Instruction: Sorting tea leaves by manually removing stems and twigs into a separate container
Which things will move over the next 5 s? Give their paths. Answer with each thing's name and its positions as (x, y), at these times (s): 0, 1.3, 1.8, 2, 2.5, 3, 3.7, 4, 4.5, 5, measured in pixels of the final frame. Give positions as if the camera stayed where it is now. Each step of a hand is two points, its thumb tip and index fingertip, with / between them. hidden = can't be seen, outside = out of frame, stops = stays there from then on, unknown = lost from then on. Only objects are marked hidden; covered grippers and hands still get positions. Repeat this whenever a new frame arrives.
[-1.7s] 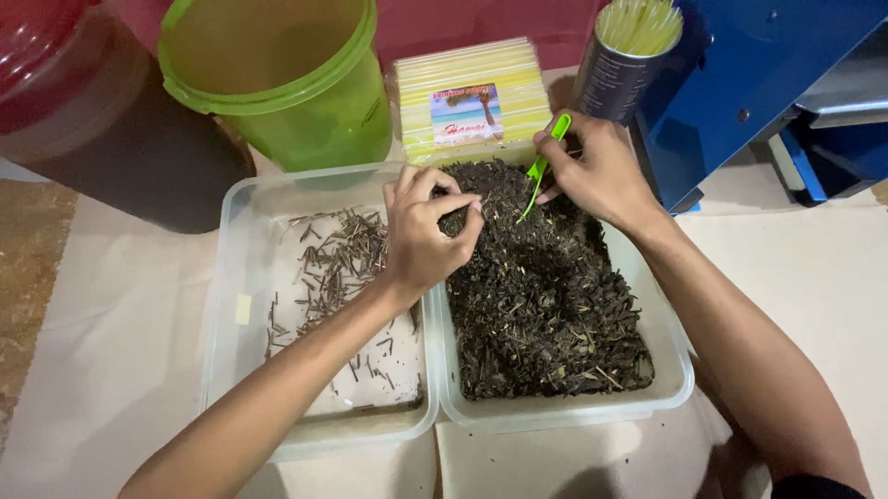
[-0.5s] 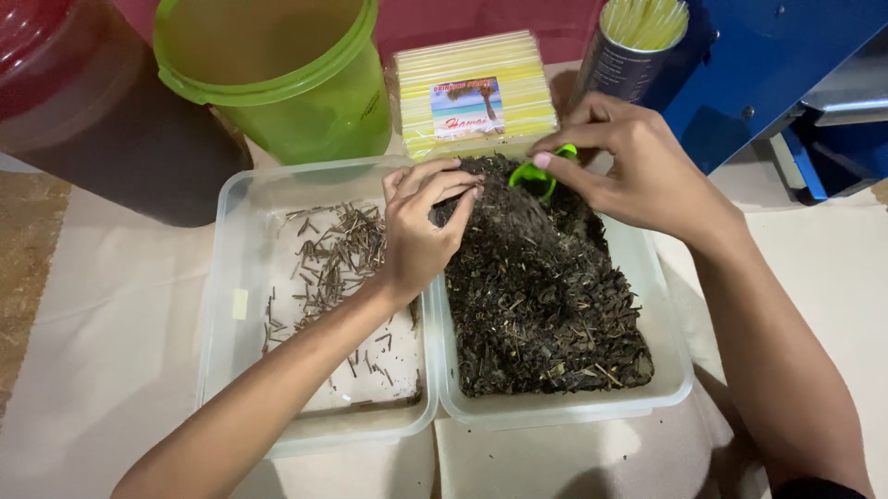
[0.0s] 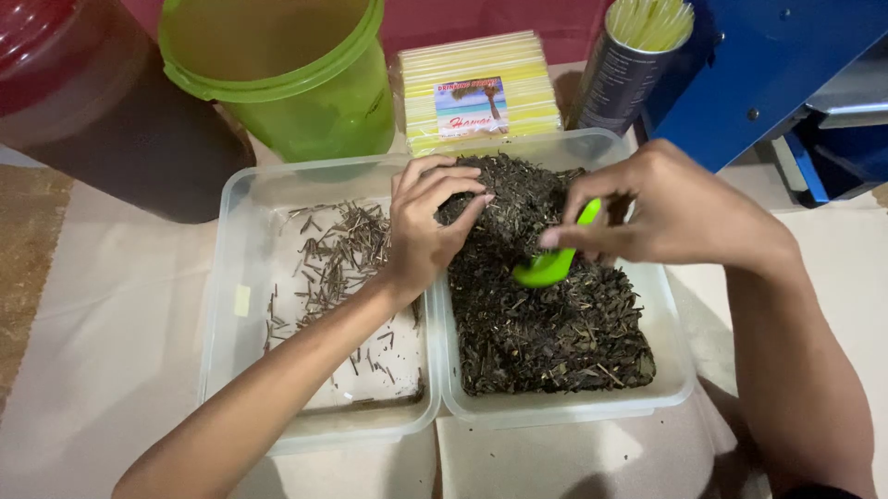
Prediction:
green plastic spoon: (558, 255) (549, 262) (579, 231) (582, 229) (612, 179) (593, 142) (602, 133) (607, 128) stops
left hand: (489, 201)/(482, 189) (485, 192)/(485, 179) (488, 194)/(488, 182) (487, 194)/(488, 182) (489, 194)/(489, 186) (490, 191)/(491, 183) (490, 197)/(488, 185) (493, 202)/(494, 189) (498, 207)/(497, 191) (441, 195)/(450, 187)
right hand: (549, 253)/(562, 251) (569, 261)/(578, 267) (600, 217)/(594, 210) (603, 212)/(595, 208) (626, 185)/(617, 162) (619, 147)/(586, 116) (505, 216)/(514, 187) (505, 206)/(508, 194) (511, 207)/(511, 197) (463, 194)/(459, 176)

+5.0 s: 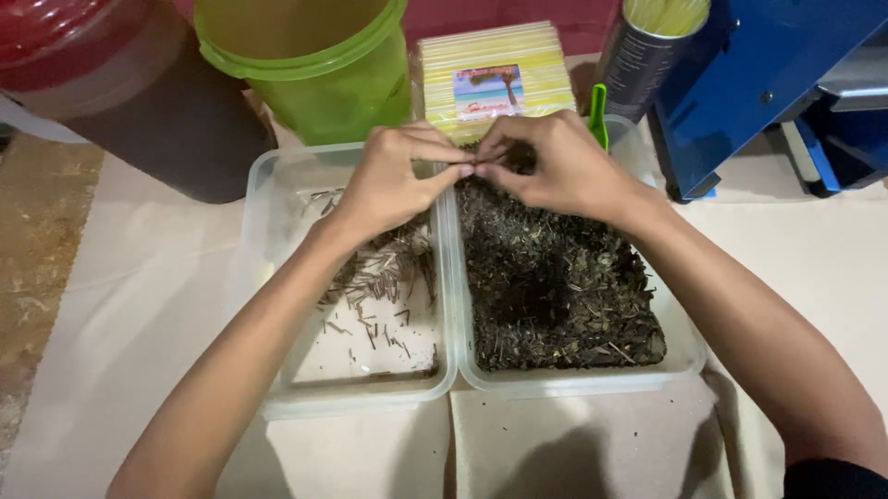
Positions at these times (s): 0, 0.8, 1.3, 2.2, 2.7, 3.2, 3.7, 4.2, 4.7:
left hand: (462, 173)/(471, 164) (436, 192)/(439, 186) (495, 175)/(495, 167) (509, 141)/(510, 147) (494, 140)/(498, 137) (501, 144)/(502, 139) (499, 151)/(499, 144) (508, 151)/(518, 137) (506, 149)/(517, 132)
right hand: (483, 171)/(479, 154) (509, 138)/(522, 130) (542, 157)/(536, 151) (571, 151)/(589, 161) (537, 170)/(530, 162) (536, 159)/(524, 145) (526, 184)/(524, 176) (529, 187)/(533, 178) (532, 194)/(531, 183)

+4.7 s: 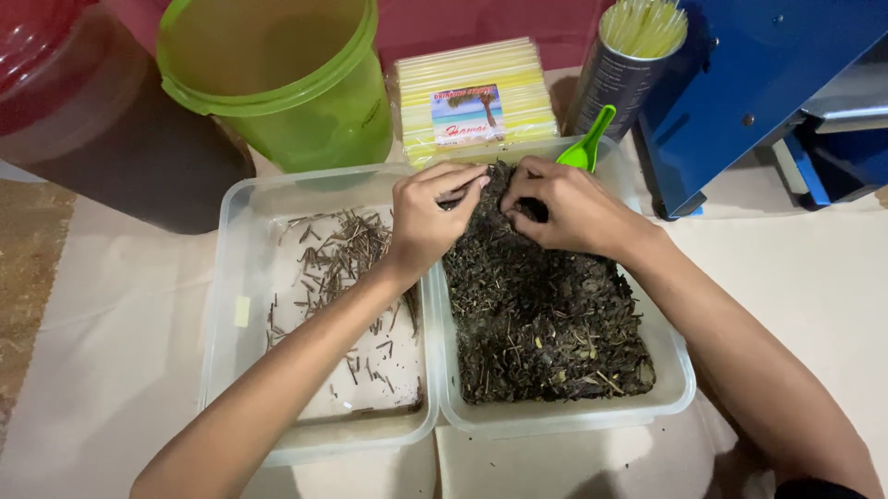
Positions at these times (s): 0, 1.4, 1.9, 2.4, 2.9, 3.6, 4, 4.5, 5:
green plastic spoon: (587, 144) (587, 144) (587, 144) (590, 137) (588, 148) (573, 180) (546, 164) (584, 159) (580, 193)
left hand: (482, 179)/(492, 163) (496, 195)/(500, 157) (495, 191)/(507, 181) (488, 193)/(493, 186) (490, 192)/(492, 190) (488, 190)/(489, 186) (478, 171)/(481, 169) (481, 176)/(481, 173) (480, 181)/(483, 178)
right hand: (513, 220)/(512, 209) (506, 197)/(490, 174) (510, 191)/(497, 173) (568, 117)/(623, 99) (586, 141)/(591, 145) (559, 155)/(574, 177) (545, 145)/(538, 155) (587, 141)/(592, 144) (570, 164)/(586, 183)

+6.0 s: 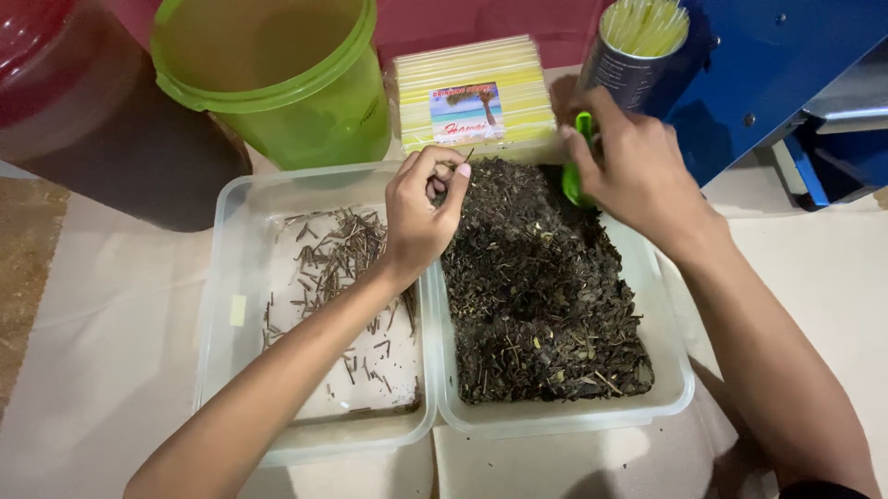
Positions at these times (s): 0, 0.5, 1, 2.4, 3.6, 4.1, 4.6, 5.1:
green plastic spoon: (577, 164) (583, 195) (574, 204) stops
left hand: (467, 169)/(466, 170) (469, 171)/(468, 172) (471, 177)/(476, 177) (486, 188)/(487, 185) (484, 190)/(486, 188) (487, 189)/(488, 187) (397, 216)/(394, 210) (389, 233)/(380, 247)
right hand: (569, 134)/(577, 117) (544, 174)/(543, 165) (519, 204)/(513, 198) (506, 189)/(495, 177) (507, 191)/(501, 167) (503, 188)/(499, 166) (406, 206)/(391, 186) (414, 212)/(392, 198)

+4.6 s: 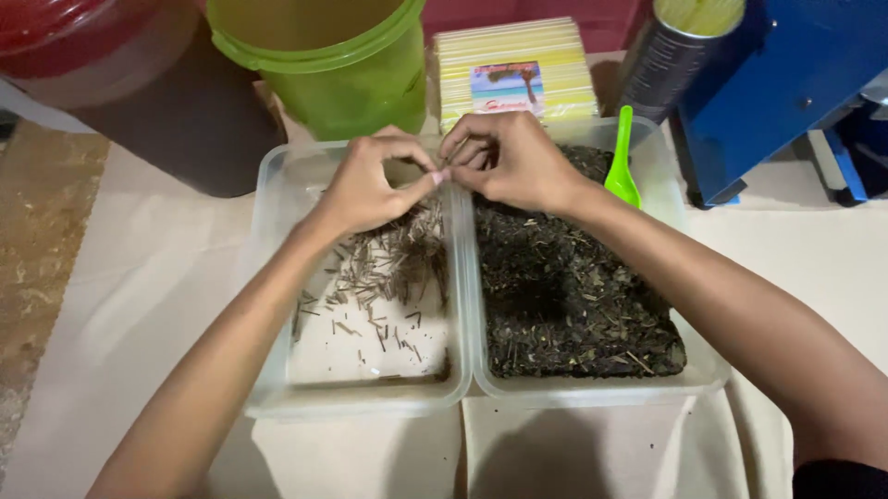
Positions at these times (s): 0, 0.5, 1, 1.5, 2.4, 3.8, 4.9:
left hand: (439, 185)/(437, 178) (429, 202)/(419, 216) (507, 194)/(506, 183) (527, 182)/(535, 172) (514, 167)/(517, 175) (527, 165)/(535, 161) (522, 173)/(530, 173)
right hand: (450, 174)/(438, 153) (458, 181)/(437, 165) (578, 166)/(562, 156) (565, 177)/(558, 172) (564, 180)/(561, 170) (548, 173)/(539, 153) (608, 176)/(603, 174)

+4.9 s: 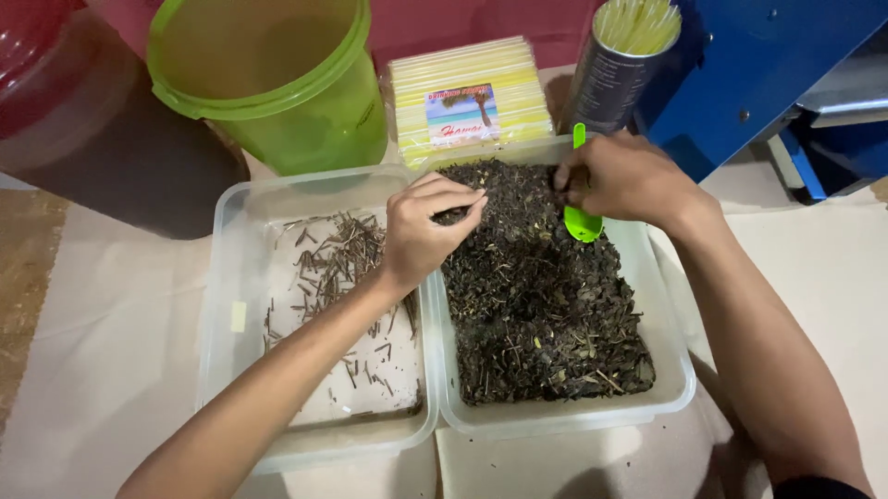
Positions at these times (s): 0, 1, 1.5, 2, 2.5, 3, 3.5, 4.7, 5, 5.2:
left hand: (476, 202)/(483, 202) (479, 195)/(486, 191) (481, 201)/(491, 199) (481, 201)/(493, 196) (484, 205)/(494, 203) (485, 204)/(494, 207) (494, 206)/(500, 171) (441, 211)/(446, 182) (368, 258)/(373, 241) (377, 245)/(379, 236)
right hand: (566, 195)/(563, 193) (576, 219)/(581, 207) (542, 201)/(541, 193) (514, 207)/(502, 202) (516, 192)/(510, 188) (524, 204)/(525, 203) (509, 205)/(499, 202) (447, 211)/(443, 202) (392, 258)/(368, 248) (419, 226)/(411, 224)

